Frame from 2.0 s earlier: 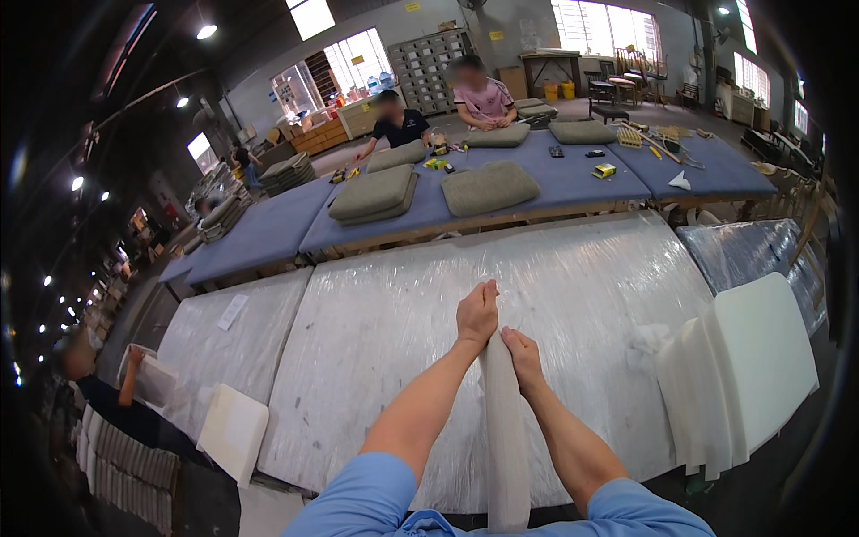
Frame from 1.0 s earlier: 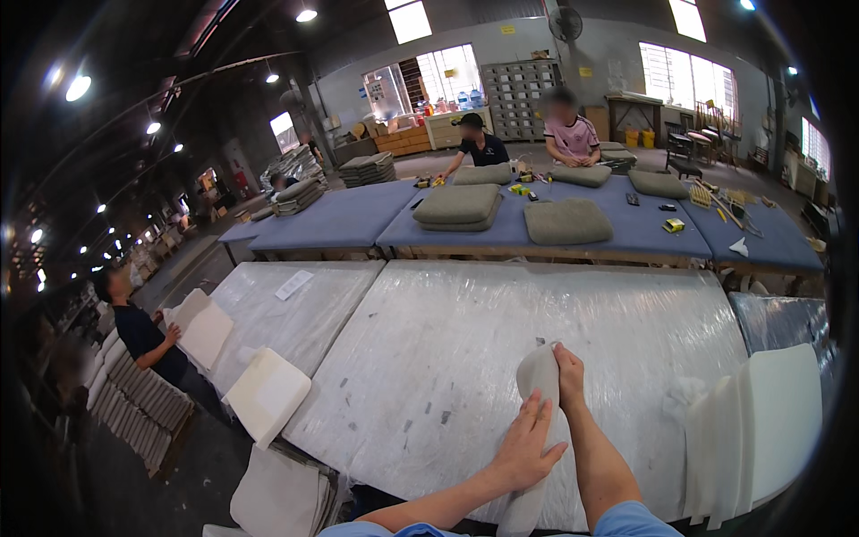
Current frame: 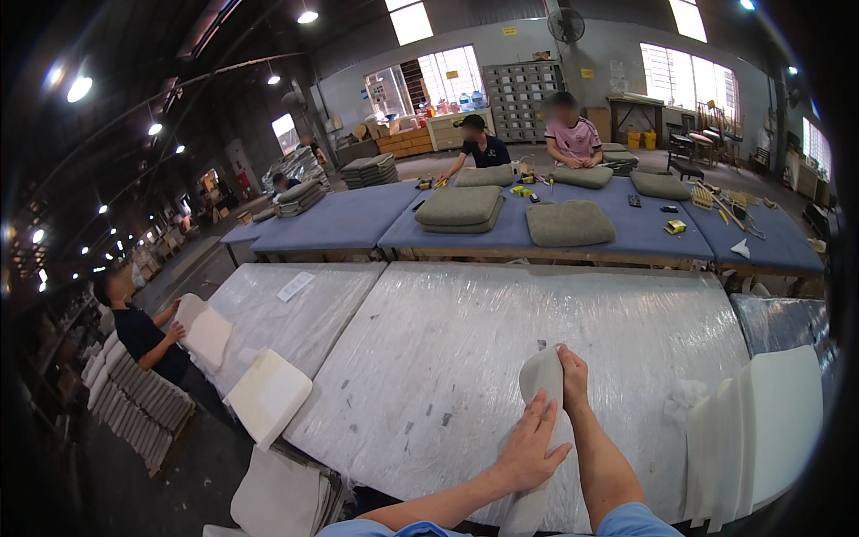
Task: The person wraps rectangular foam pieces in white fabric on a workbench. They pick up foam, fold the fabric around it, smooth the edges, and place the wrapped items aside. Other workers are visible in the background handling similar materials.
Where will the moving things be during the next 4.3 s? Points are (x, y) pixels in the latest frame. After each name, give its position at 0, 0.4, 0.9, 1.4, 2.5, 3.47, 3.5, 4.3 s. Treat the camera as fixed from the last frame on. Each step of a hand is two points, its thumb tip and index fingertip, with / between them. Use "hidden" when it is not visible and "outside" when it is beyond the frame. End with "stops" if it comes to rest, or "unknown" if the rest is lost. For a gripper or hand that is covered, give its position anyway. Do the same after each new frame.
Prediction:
foam cushion in off-white fabric cover: (534, 443) (532, 439) (531, 435) (543, 427) (581, 434) (511, 504) (510, 504) (524, 511)
left hand: (566, 444)/(548, 401) (564, 430)/(549, 388) (568, 389)/(558, 353) (573, 369)/(569, 339) (501, 448)/(509, 461) (467, 505)/(466, 515) (468, 504)/(466, 514) (470, 496)/(454, 508)
right hand: (563, 345)/(553, 361) (557, 345)/(549, 355) (552, 314)/(558, 338) (577, 314)/(577, 327) (672, 418)/(652, 429) (583, 512)/(597, 509) (582, 511)/(597, 508) (583, 498)/(599, 514)

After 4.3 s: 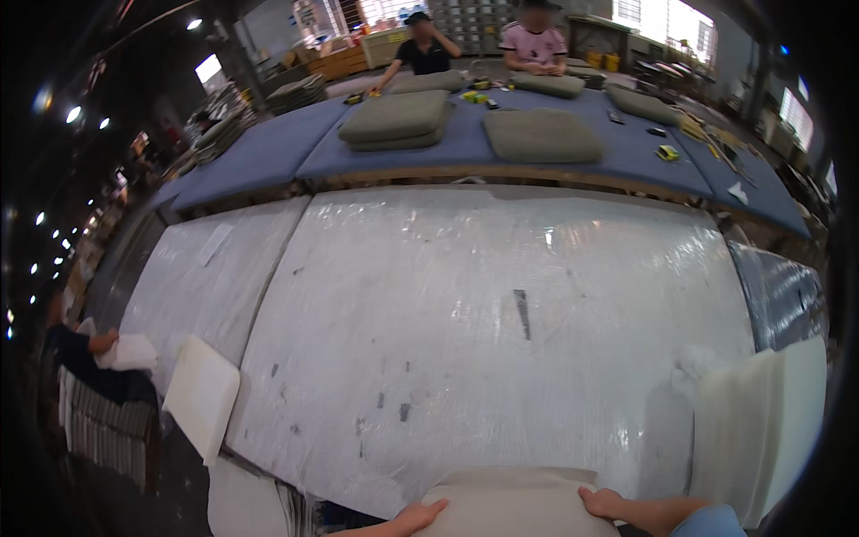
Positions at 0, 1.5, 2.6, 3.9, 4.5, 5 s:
foam cushion in off-white fabric cover: (514, 507) (505, 520) (509, 503) (527, 521) (525, 509) (520, 520)
left hand: (449, 499)/(433, 505) (502, 471)/(492, 466) (462, 475)/(451, 472) (419, 528)/(437, 514) (388, 438)/(404, 438) (482, 428)/(503, 395)
right hand: (581, 490)/(597, 503) (550, 459)/(554, 459) (559, 469)/(561, 469) (608, 512)/(599, 510) (651, 495)/(614, 504) (569, 533)/(556, 473)

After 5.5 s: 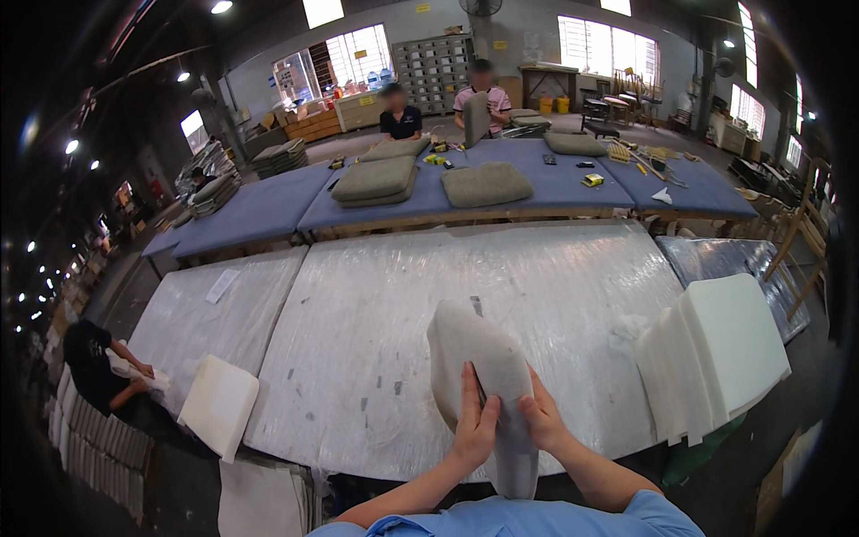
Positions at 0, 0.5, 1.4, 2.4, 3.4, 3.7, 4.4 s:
foam cushion in off-white fabric cover: (490, 389) (484, 401) (469, 385) (461, 391) (448, 380) (453, 381) (456, 379)
left hand: (495, 397)/(469, 364) (471, 369)/(459, 344) (458, 401)/(455, 374) (450, 399)/(444, 378) (424, 366)/(426, 349) (449, 368)/(427, 351) (451, 397)/(441, 372)
right hand: (524, 398)/(517, 359) (508, 393)/(497, 366) (508, 381)/(490, 359) (484, 380)/(475, 364) (459, 353)/(454, 341) (463, 357)/(458, 337) (480, 389)/(471, 366)

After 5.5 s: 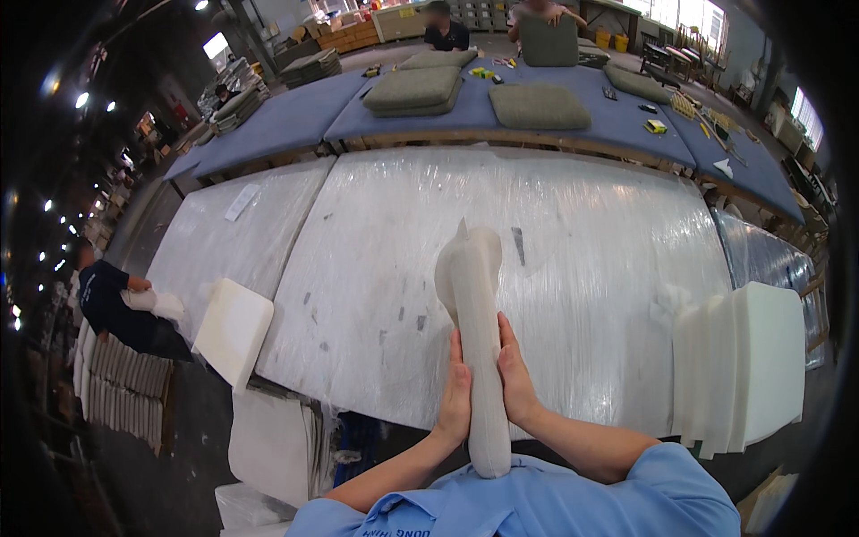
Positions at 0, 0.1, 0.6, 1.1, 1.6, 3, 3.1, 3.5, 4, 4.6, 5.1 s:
foam cushion in off-white fabric cover: (478, 336) (480, 336) (471, 337) (474, 330) (471, 339) (490, 303) (491, 308) (493, 327) (508, 318) (510, 369) (486, 386)
left hand: (459, 362)/(455, 332) (457, 342)/(455, 315) (445, 233)/(447, 229) (455, 226)/(463, 234) (459, 231)/(472, 244) (473, 210)/(478, 223) (472, 214)/(478, 227) (492, 227)/(500, 244) (495, 253)/(485, 242) (421, 356)/(420, 362) (362, 380)/(379, 383)
right hand: (506, 342)/(500, 316) (503, 324)/(496, 301) (475, 207)/(474, 227) (469, 209)/(473, 233) (462, 201)/(474, 225) (497, 221)/(487, 234) (500, 213)/(495, 229) (490, 206)/(502, 228) (511, 313)/(536, 267) (599, 355)/(581, 355) (608, 343)/(572, 353)

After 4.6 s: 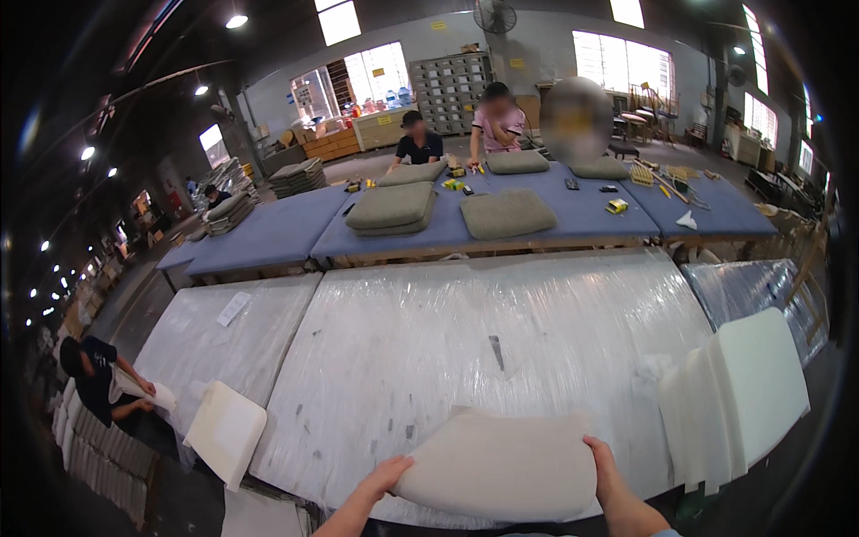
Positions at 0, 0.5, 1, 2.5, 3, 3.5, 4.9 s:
foam cushion in off-white fabric cover: (499, 465) (476, 481) (482, 495) (488, 523) (483, 504) stops
left hand: (413, 459)/(414, 465) (359, 481)/(374, 484) (378, 498)/(391, 497) (471, 473)/(467, 455) (469, 460)/(469, 458) (471, 460)/(471, 460) (430, 463)/(425, 466)
right hand: (586, 438)/(568, 442) (589, 427)/(556, 442) (578, 458)/(563, 464) (504, 456)/(501, 451) (486, 453)/(491, 456) (484, 451)/(490, 453) (511, 450)/(518, 445)

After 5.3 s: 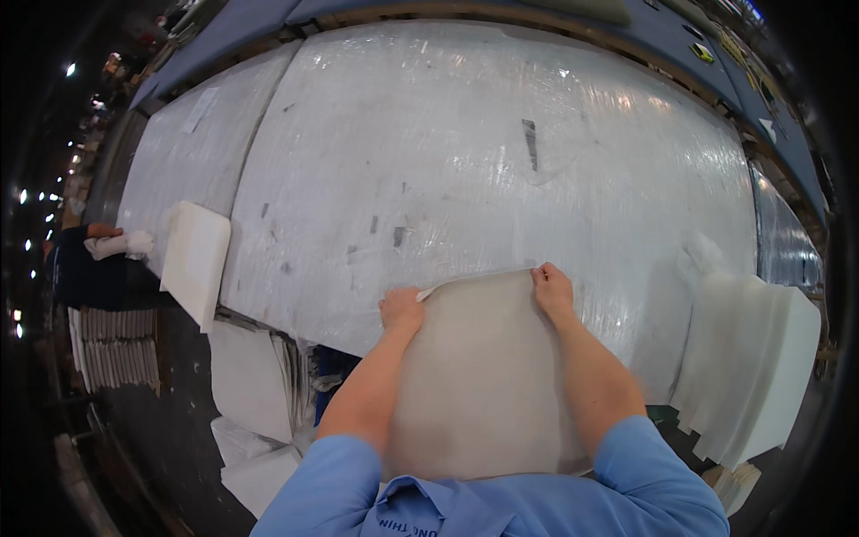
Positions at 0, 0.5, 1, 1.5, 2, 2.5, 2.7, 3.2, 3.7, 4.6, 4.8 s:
foam cushion in off-white fabric cover: (483, 376) (484, 370) (471, 362) (475, 357) (478, 371) (482, 333) (479, 344) (499, 363) (511, 350) (489, 364) (498, 360)
left hand: (420, 300)/(418, 298) (416, 297)/(415, 291) (433, 341)/(426, 326) (429, 321)/(427, 311) (372, 355)/(389, 346) (321, 324)/(352, 306) (307, 343)/(338, 318) (346, 370)/(355, 353) (416, 377)/(410, 345) (493, 431)/(488, 381) (496, 435)/(494, 377)
right hand: (533, 268)/(538, 276) (530, 261)/(535, 269) (541, 347)/(538, 325) (535, 319)/(530, 303) (624, 335)/(597, 336) (674, 264)/(625, 265) (679, 269)/(630, 268) (678, 288)/(626, 285) (670, 268)/(625, 269) (523, 417)/(521, 391) (519, 428)/(512, 393)

